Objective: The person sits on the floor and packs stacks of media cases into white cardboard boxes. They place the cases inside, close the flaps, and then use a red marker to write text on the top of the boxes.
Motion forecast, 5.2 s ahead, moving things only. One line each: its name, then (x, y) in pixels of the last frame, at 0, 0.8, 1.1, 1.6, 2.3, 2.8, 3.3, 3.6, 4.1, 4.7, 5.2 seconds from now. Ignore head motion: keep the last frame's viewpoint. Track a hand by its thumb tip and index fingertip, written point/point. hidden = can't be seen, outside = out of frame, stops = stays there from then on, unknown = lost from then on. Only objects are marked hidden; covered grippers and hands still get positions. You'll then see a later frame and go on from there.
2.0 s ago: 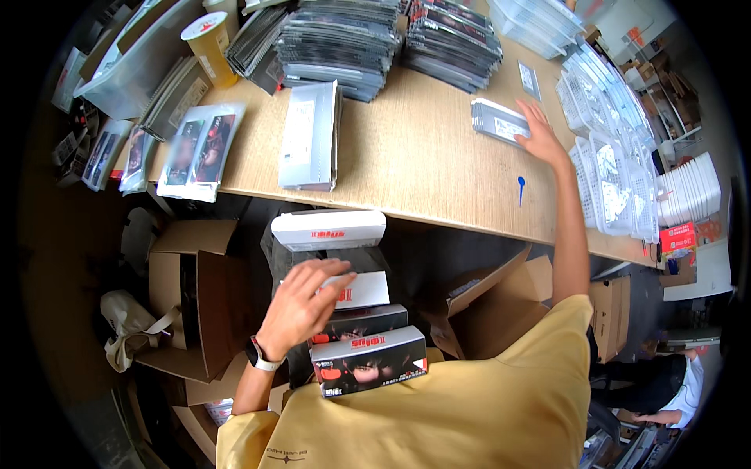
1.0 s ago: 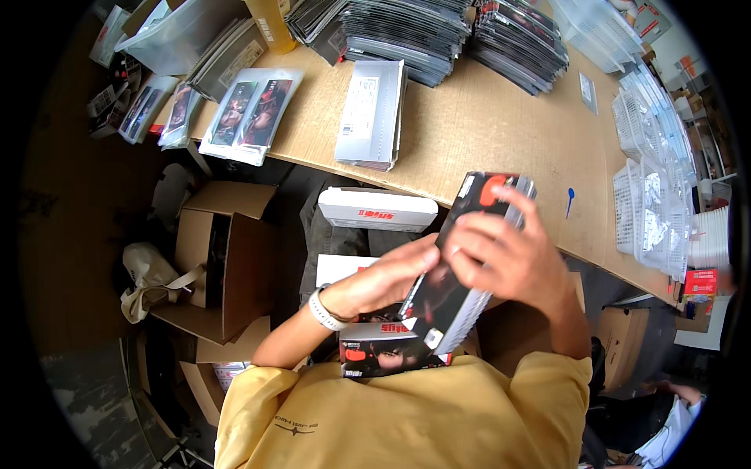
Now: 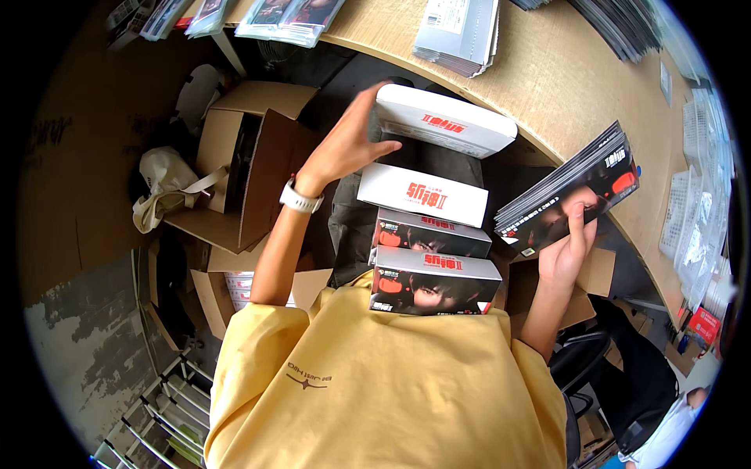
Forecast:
thin stack of black and silver card packs: (569, 193) (560, 206) (540, 207) (522, 177) (441, 195) (382, 192) (387, 197) (398, 202) hidden hidden hidden
white and black printed box with red logo: (444, 121) (410, 180) (423, 183) (398, 217) (403, 229) (386, 218) (395, 206) (405, 204) (398, 220) (400, 206) (435, 179)
left hand: (396, 140)/(389, 84) (435, 285)/(435, 260) (417, 161)/(424, 129) (427, 137)/(409, 130) (377, 159)/(388, 129) (334, 184)/(345, 139) (347, 197)/(326, 148) (351, 202)/(333, 147) (350, 247)/(362, 202) (357, 228)/(374, 187) (389, 174)/(386, 129)
right hand: (578, 210)/(579, 194) (573, 214)/(570, 205) (545, 220)/(544, 210) (496, 210)/(520, 189) (456, 236)/(475, 171) (389, 229)/(394, 166) (427, 245)/(423, 202) (464, 249)/(449, 231) (452, 252)/(437, 217) (451, 260)/(428, 215) (493, 177)/(486, 160)

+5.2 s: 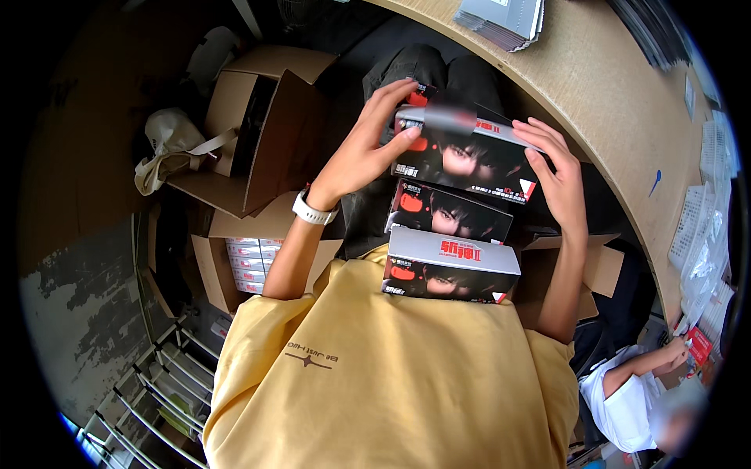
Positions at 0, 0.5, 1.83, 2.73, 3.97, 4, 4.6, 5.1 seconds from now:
white and black printed box with red logo: (465, 152) (462, 170) (653, 81) stops
white and black printed box with red logo: (460, 103) (460, 118) (659, 61) stops
white and black printed box with red logo: (451, 213) (451, 213) (451, 213) (668, 141) (649, 105) stops
white and black printed box with red logo: (451, 267) (451, 267) (451, 267) (638, 184) (639, 141) stops
white and black printed box with red logo: hidden hidden hidden hidden (75, 67) (75, 67) outside hidden
printed box with white barcode label: hidden hidden hidden hidden (133, 23) (133, 23) (133, 23) (142, 10)
left hand: (416, 141)/(416, 95) (415, 156)/(396, 105) (540, 120)/(567, 89) (596, 193)/(669, 99) (256, 170)/(252, 153) (251, 169)/(248, 153) (255, 191)/(255, 183) (249, 174)/(251, 165)
right hand: (522, 159)/(517, 140) (500, 191)/(522, 148) (616, 186)/(643, 169) (624, 206)/(668, 184) (220, 61)/(197, 28) (204, 50)/(185, 21) outside unknown

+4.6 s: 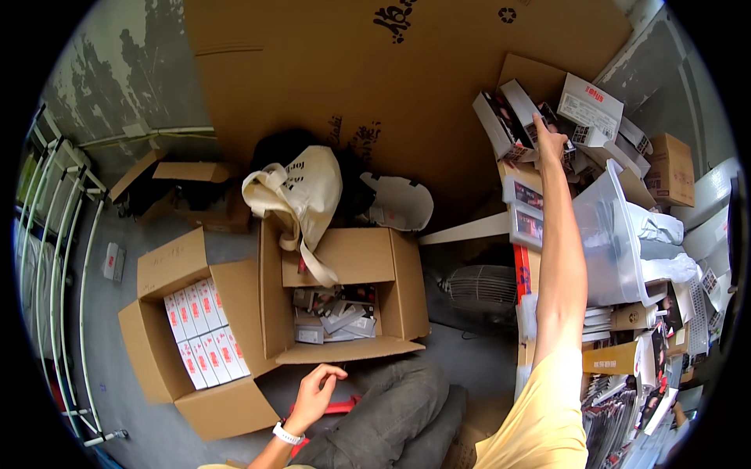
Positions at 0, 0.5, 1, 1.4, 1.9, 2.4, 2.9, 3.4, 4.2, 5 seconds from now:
white and black printed box with red logo: (530, 117) (556, 111) (609, 135) (642, 310) outside outside outside stops
thick stack of black and silver card packs: (549, 465) (549, 465) (549, 465) (549, 465) (549, 465) (549, 465) (549, 465) (548, 459) outside outside
printed box with white barcode label: (498, 124) (498, 124) (558, 159) (476, 361) stops
left hand: (335, 378)/(343, 374) (355, 376)/(363, 373) (367, 388)/(377, 385) (390, 414)/(399, 402) (391, 444)/(420, 420) outside/(449, 456) outside/(558, 465) (553, 461)/(552, 441) outside outside
right hand: (528, 115)/(558, 138) (571, 114)/(565, 128) (610, 139)/(596, 139) (627, 373)/(648, 292) outside outside outside outside/(550, 455) outside outside

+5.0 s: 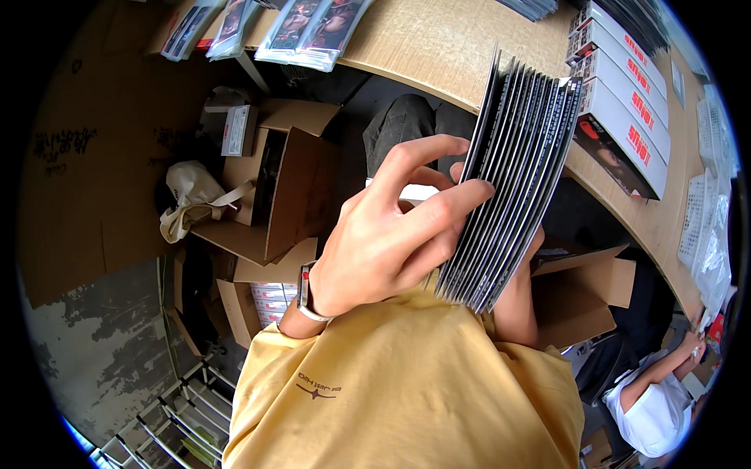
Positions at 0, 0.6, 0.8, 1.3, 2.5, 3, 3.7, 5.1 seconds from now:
white and black printed box with red logo: (413, 193) (413, 193) (413, 193) (413, 193) (413, 193) (413, 193) (413, 193) (409, 211)
thick stack of black and silver card packs: (512, 185) (513, 184) (512, 184) (515, 184) (523, 187) (516, 184) (527, 177) (446, 266)
left hand: (441, 209)/(480, 187) (462, 218)/(476, 178) (466, 223)/(472, 171) (462, 226)/(501, 195) (473, 233)/(512, 206) (480, 236)/(510, 205) (492, 288)/(473, 162) (391, 201)/(387, 189)
right hand: (526, 199)/(482, 164) (521, 202)/(478, 166) (524, 201)/(481, 152) (527, 200)/(483, 164) (520, 208)/(472, 166) (519, 207)/(463, 167) (511, 232)/(508, 173) (446, 261)/(447, 228)

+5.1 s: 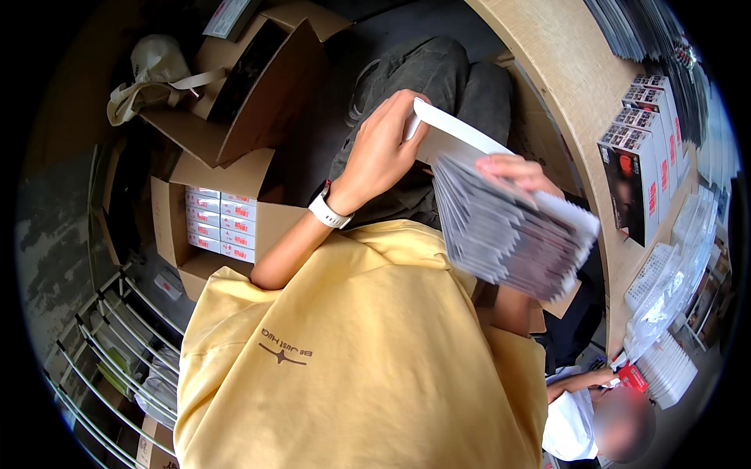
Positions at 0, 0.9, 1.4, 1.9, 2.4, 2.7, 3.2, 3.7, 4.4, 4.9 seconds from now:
white and black printed box with red logo: (455, 143) (457, 148) (460, 148) (457, 157) (438, 175) (443, 170) (461, 166) (443, 164) (410, 178) (443, 158)
thick stack of black and silver card packs: (512, 225) (558, 157) (565, 152) (582, 175) (562, 145) (545, 148) (559, 152) (521, 141) (453, 154) (430, 159)
left hand: (427, 124)/(427, 109) (446, 118)/(433, 114) (443, 104)/(439, 96) (440, 103)/(440, 92) (497, 98)/(486, 98) (508, 108)/(495, 107) (526, 102)/(522, 109) (502, 98)/(504, 104) (436, 99)/(450, 108) (411, 130)/(421, 109)
right hand: (505, 219)/(520, 181) (511, 182)/(528, 155) (535, 188)/(551, 165) (537, 188)/(572, 155) (518, 184)/(531, 160) (517, 188)/(528, 171) (548, 163)/(571, 149) (491, 184)/(527, 144) (468, 194)/(491, 144) (434, 195)/(458, 147)

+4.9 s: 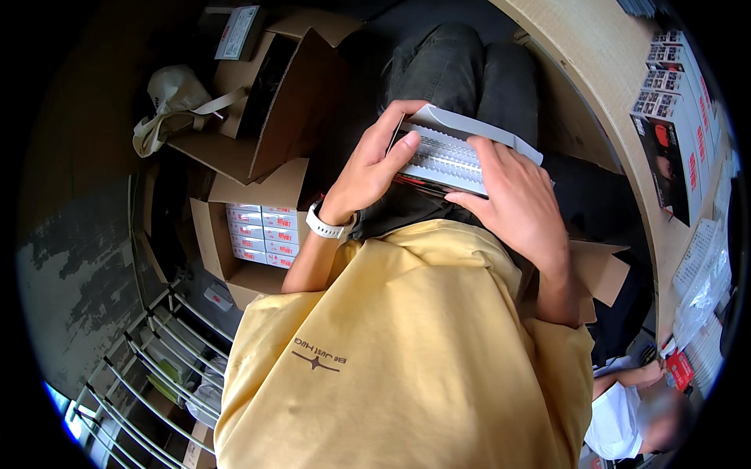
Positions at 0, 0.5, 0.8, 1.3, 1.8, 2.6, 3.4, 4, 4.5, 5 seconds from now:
white and black printed box with red logo: (458, 158) (457, 158) (466, 171) (456, 185) (441, 194) (441, 197) (430, 204) (430, 198) (425, 195) (425, 193)
thick stack of black and silver card packs: (446, 161) (438, 166) (496, 188) (407, 199) (388, 210) (386, 214) (391, 230) (395, 220) (396, 213) (398, 205)
left hand: (418, 135)/(428, 110) (414, 148)/(422, 110) (450, 155)/(489, 133) (473, 154)/(491, 144) (449, 174)/(521, 186) (475, 178)/(499, 192) (427, 204)/(448, 165) (419, 196)/(440, 168) (411, 190)/(434, 160) (423, 176)/(443, 153)
right hand: (456, 197)/(472, 143) (453, 185)/(457, 147) (444, 190)/(441, 184) (451, 201)/(447, 178) (430, 209)/(429, 199) (423, 207)/(420, 190) (430, 216)/(431, 206) (430, 204)/(425, 192) (423, 204)/(425, 183) (416, 209)/(411, 167)

